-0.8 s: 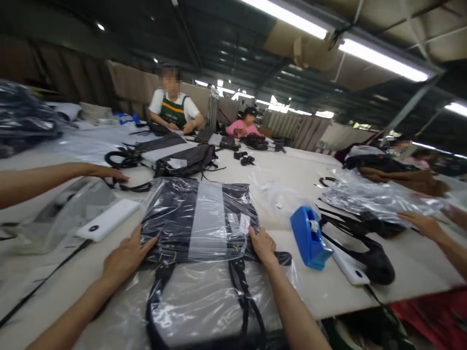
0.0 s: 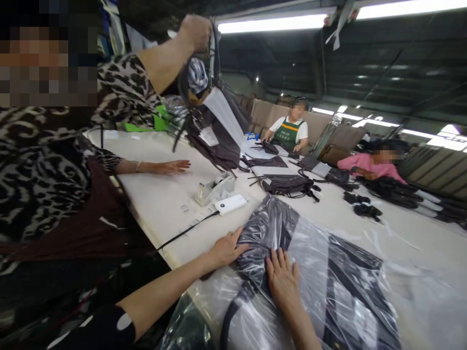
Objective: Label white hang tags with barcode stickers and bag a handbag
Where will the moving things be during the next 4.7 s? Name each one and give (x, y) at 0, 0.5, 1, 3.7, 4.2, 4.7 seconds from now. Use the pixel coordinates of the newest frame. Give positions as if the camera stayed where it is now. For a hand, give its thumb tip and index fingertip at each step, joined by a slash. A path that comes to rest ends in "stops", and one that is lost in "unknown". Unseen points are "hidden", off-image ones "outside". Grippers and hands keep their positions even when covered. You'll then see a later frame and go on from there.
dark handbag with grey stripe: (308, 272) (296, 242) stops
clear plastic bag: (299, 301) (287, 255) stops
left hand: (244, 243)/(241, 226) (224, 215)/(219, 204) (231, 217)/(226, 206) (202, 195)/(199, 193) (180, 203)/(181, 199) (178, 207)/(180, 200)

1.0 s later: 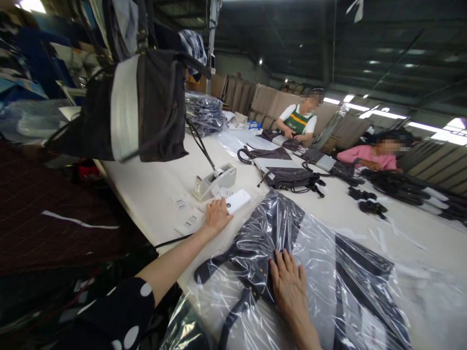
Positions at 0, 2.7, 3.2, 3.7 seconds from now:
left hand: (232, 215)/(226, 202) (200, 190)/(197, 187) (176, 199)/(177, 194) (174, 202)/(176, 195)

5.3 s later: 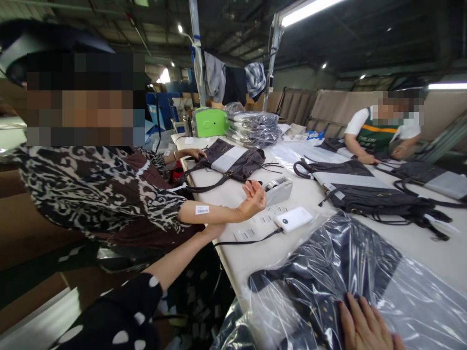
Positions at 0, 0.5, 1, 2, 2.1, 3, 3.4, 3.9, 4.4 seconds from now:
white barcode sticker: (202, 209) (199, 210) (222, 202) (312, 321) (313, 331) (333, 338) (340, 328) (342, 345) (332, 321)

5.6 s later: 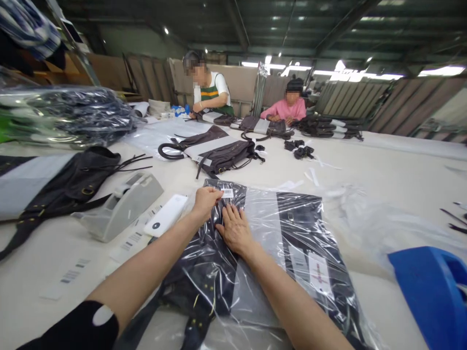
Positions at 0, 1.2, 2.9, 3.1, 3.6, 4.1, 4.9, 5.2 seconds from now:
dark handbag with grey stripe: (261, 248) (261, 248) (261, 248) (261, 248) (263, 255) (265, 262) (263, 261) (261, 261)
clear plastic bag: (257, 287) (257, 287) (257, 287) (257, 287) (260, 315) (262, 322) (260, 320) (258, 320)
white barcode sticker: (227, 193) (232, 205) (230, 199) stops
left hand: (225, 192)/(221, 196) (225, 203)/(224, 205) (200, 271)/(199, 265) (191, 279)/(197, 270) (175, 316)/(185, 279) (136, 344)/(132, 319) (143, 349)/(141, 305) outside/(141, 312)
right hand: (216, 226)/(223, 209) (228, 219)/(226, 215) unknown

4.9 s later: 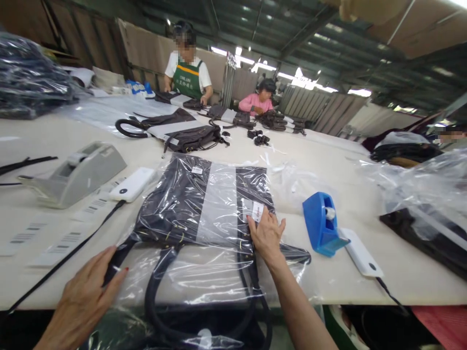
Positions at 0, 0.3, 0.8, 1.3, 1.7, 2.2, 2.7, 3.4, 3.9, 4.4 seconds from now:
dark handbag with grey stripe: (220, 205) (218, 204) (215, 205) (213, 204) (219, 205) (219, 199) (220, 193) (219, 205) (219, 205) (220, 210)
clear plastic bag: (216, 241) (214, 239) (213, 235) (210, 237) (217, 216) (218, 207) (219, 201) (217, 230) (216, 244) (218, 251)
left hand: (120, 274)/(115, 246) (124, 273)/(117, 245) (120, 278)/(108, 254) (121, 251)/(116, 224) (190, 170)/(189, 159) (188, 172)/(184, 161) (188, 172)/(184, 160) (185, 172)/(180, 157) (107, 285)/(96, 261) (114, 316)/(94, 330)

